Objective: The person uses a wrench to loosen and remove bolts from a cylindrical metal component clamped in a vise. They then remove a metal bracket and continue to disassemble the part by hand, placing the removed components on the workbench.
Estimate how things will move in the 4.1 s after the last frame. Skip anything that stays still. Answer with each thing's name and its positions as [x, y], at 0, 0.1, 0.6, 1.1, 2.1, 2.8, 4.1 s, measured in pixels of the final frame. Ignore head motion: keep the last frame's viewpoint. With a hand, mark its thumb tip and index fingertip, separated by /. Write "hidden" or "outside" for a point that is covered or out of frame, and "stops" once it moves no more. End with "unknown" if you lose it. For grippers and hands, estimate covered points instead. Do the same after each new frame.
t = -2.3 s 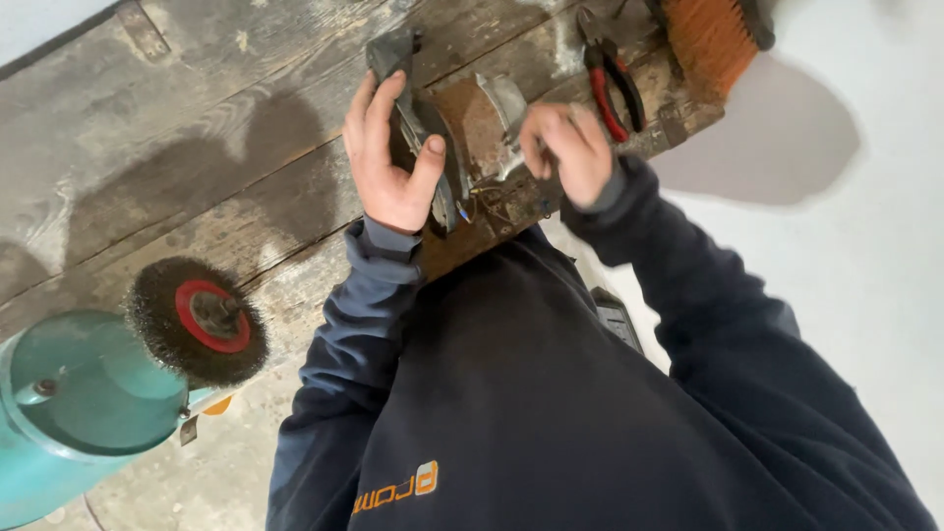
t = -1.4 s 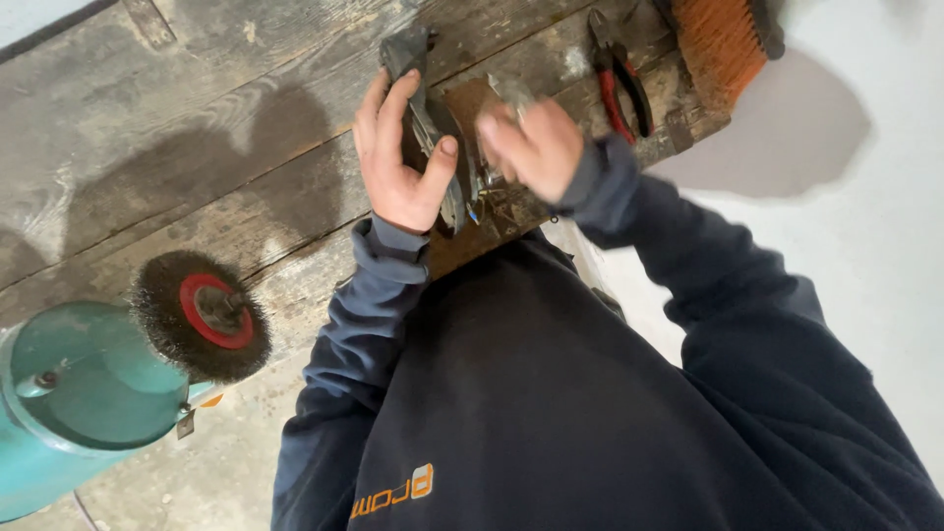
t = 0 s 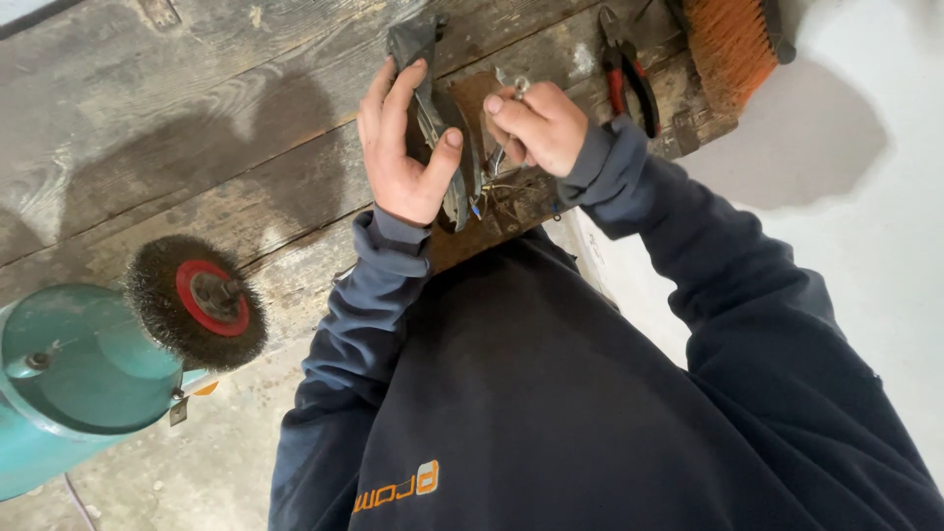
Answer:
small silver combination wrench: [507, 130] [522, 145] [514, 217] [517, 123] [511, 138] [566, 141] [496, 129]
rusty cylindrical motor with grey bracket: [457, 125] [459, 123] [479, 121] [466, 121] [458, 120] [480, 120] [463, 126]
right hand: [492, 102]/[508, 147] [505, 133]/[512, 164] [498, 240]/[503, 223] [504, 93]/[513, 119] [489, 131]/[505, 135] [585, 114]/[560, 145] [473, 113]/[488, 137]

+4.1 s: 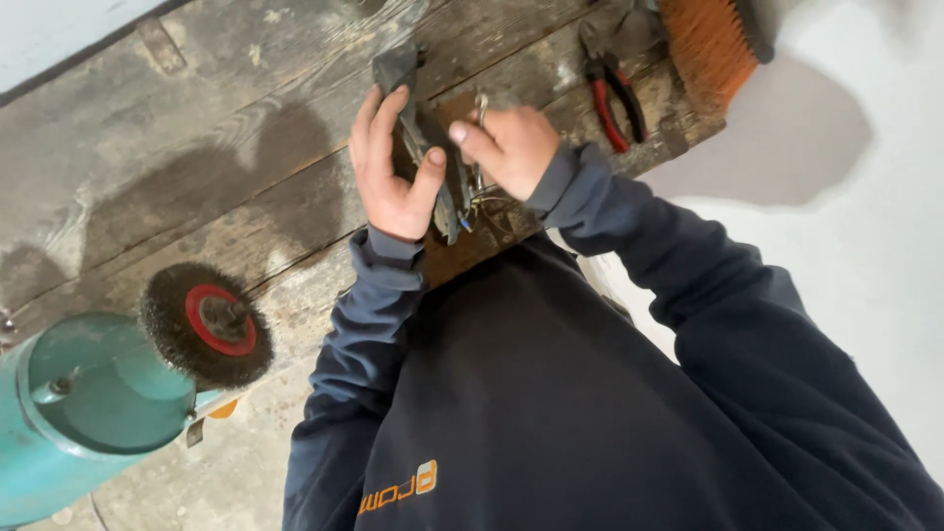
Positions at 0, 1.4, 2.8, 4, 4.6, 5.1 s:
small silver combination wrench: [479, 142] [497, 221] [498, 227] [489, 145] [493, 223] [501, 144]
right hand: [456, 127]/[472, 149] [493, 254]/[498, 237] [477, 232]/[485, 223] [477, 117]/[482, 156] [491, 253]/[491, 230] [497, 117]/[497, 148]

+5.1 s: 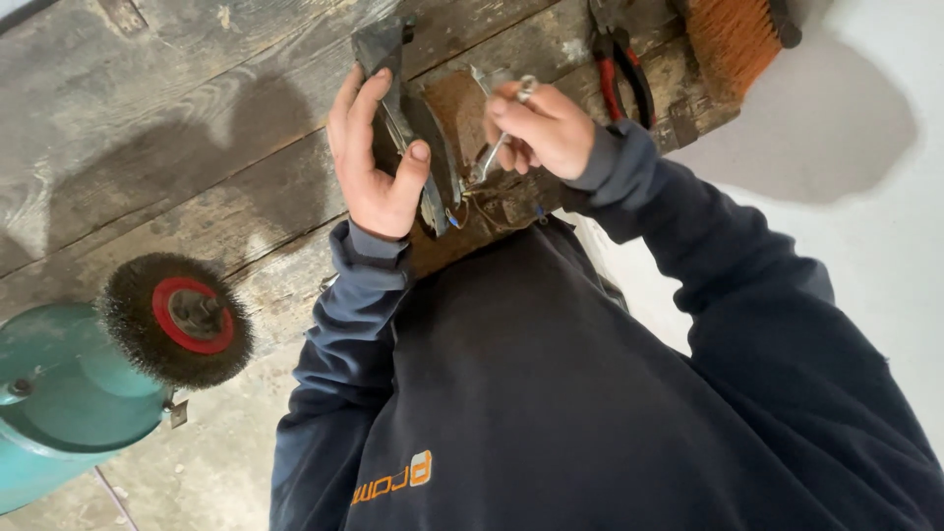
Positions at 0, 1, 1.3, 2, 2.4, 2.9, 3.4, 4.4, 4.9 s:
small silver combination wrench: [503, 133] [509, 223] [517, 143] [500, 218] [517, 184] [489, 141] [487, 224] [506, 153] [513, 156]
right hand: [499, 104]/[499, 137] [502, 259]/[507, 237] [542, 97]/[522, 140] [487, 236]/[496, 217] [543, 171]/[547, 181] [483, 100]/[483, 148] [484, 257]/[488, 243] [489, 158]/[496, 172] [541, 150]/[521, 166]

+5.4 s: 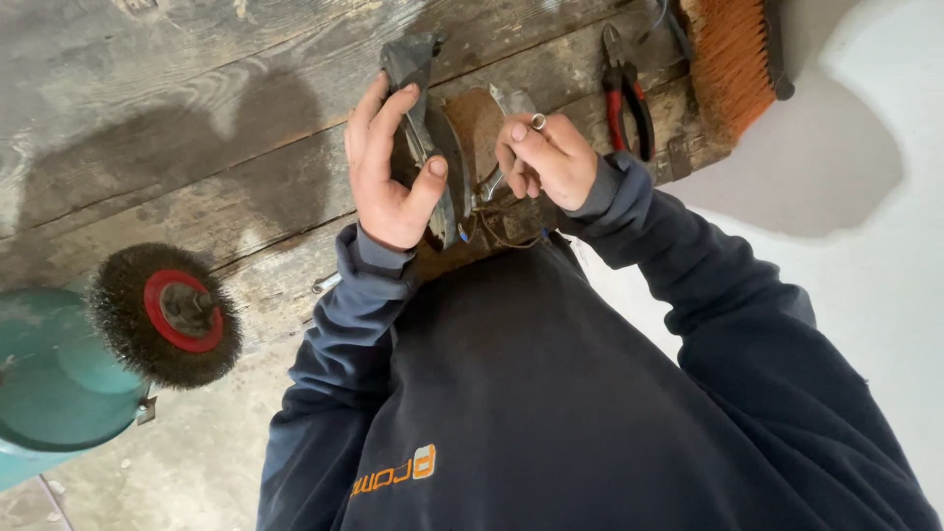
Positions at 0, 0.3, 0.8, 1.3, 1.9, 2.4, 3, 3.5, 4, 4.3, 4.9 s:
small silver combination wrench: [510, 159] [502, 230] [530, 174] [511, 165] [502, 155] [503, 235] [522, 208] [514, 220] [510, 218] [512, 221] [504, 205]
right hand: [514, 123]/[510, 169] [496, 269]/[506, 247] [567, 154]/[546, 179] [528, 127]/[520, 169] [499, 121]/[504, 160] [491, 274]/[502, 255] [506, 198]/[509, 185] [498, 199]/[488, 187] stops

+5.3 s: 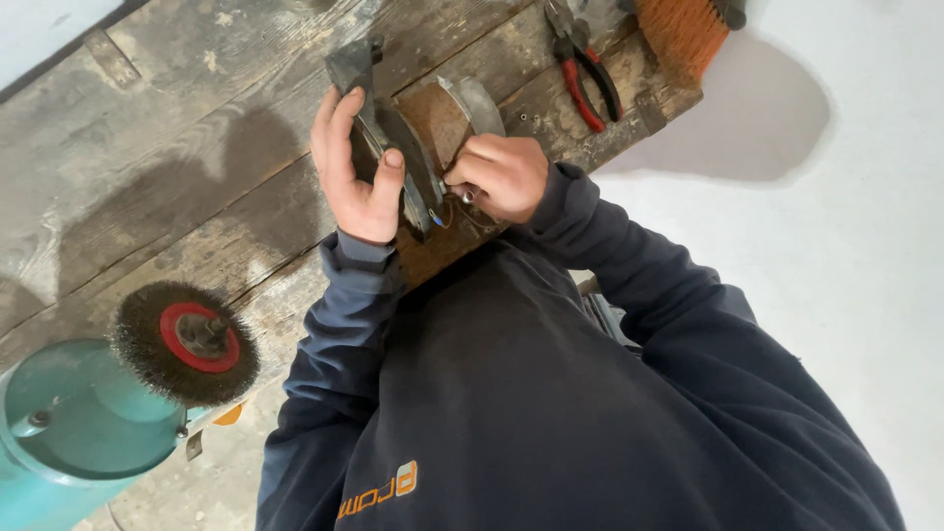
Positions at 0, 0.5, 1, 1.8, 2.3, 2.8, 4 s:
small silver combination wrench: [466, 195] [459, 185] [461, 187] [461, 182] [460, 181] [564, 117] [413, 90]
rusty cylindrical motor with grey bracket: [422, 134] [421, 132] [423, 130] [422, 133] [424, 132] [431, 136] [421, 195]
left hand: [396, 149]/[354, 96] [396, 150]/[353, 96] [396, 150]/[353, 96] [397, 154]/[356, 100] [399, 153]/[356, 98] [397, 161]/[351, 105] [396, 223]/[334, 171]
right hand: [464, 188]/[456, 183] [464, 195]/[454, 172] [463, 195]/[459, 176] [459, 193]/[457, 174] [463, 183]/[466, 168] [550, 129]/[555, 112] [398, 62]/[406, 88]

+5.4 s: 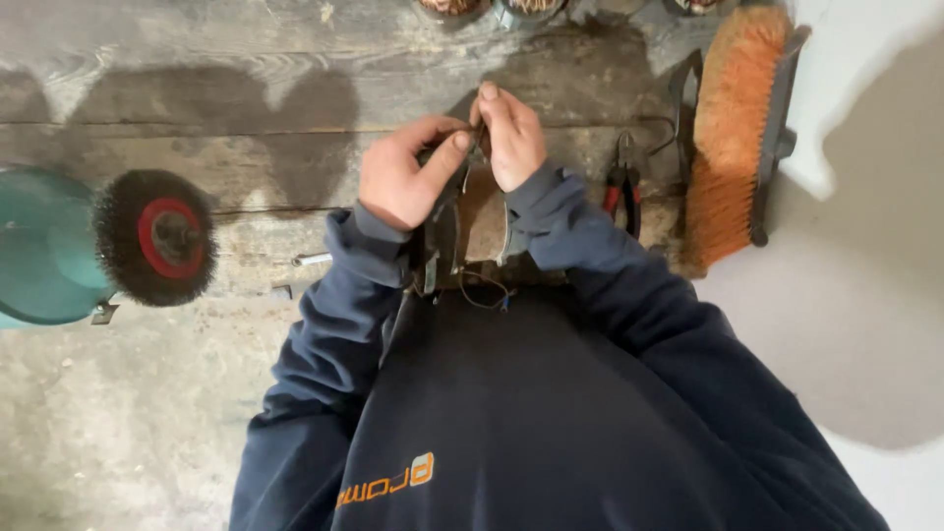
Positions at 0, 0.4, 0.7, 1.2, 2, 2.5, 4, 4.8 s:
small silver combination wrench: [481, 130] [466, 201] [522, 136] [469, 128] [460, 135] [508, 260] [486, 176] [485, 175]
rusty cylindrical motor with grey bracket: [469, 209] [458, 197] [463, 200] [463, 198] [456, 195] [449, 193] [458, 203] [465, 202]
left hand: [464, 140]/[461, 127] [443, 96]/[441, 104] [441, 116]/[439, 120] [439, 124]/[430, 102] [438, 134]/[433, 113] [430, 132]/[427, 114] [435, 127]/[435, 113] [438, 126]/[437, 112]
right hand: [492, 85]/[481, 118] [468, 223]/[475, 213] [570, 102]/[548, 118] [477, 89]/[466, 116] [458, 102]/[454, 122] [506, 241]/[514, 239] [460, 185]/[471, 176] [459, 185]/[473, 177]

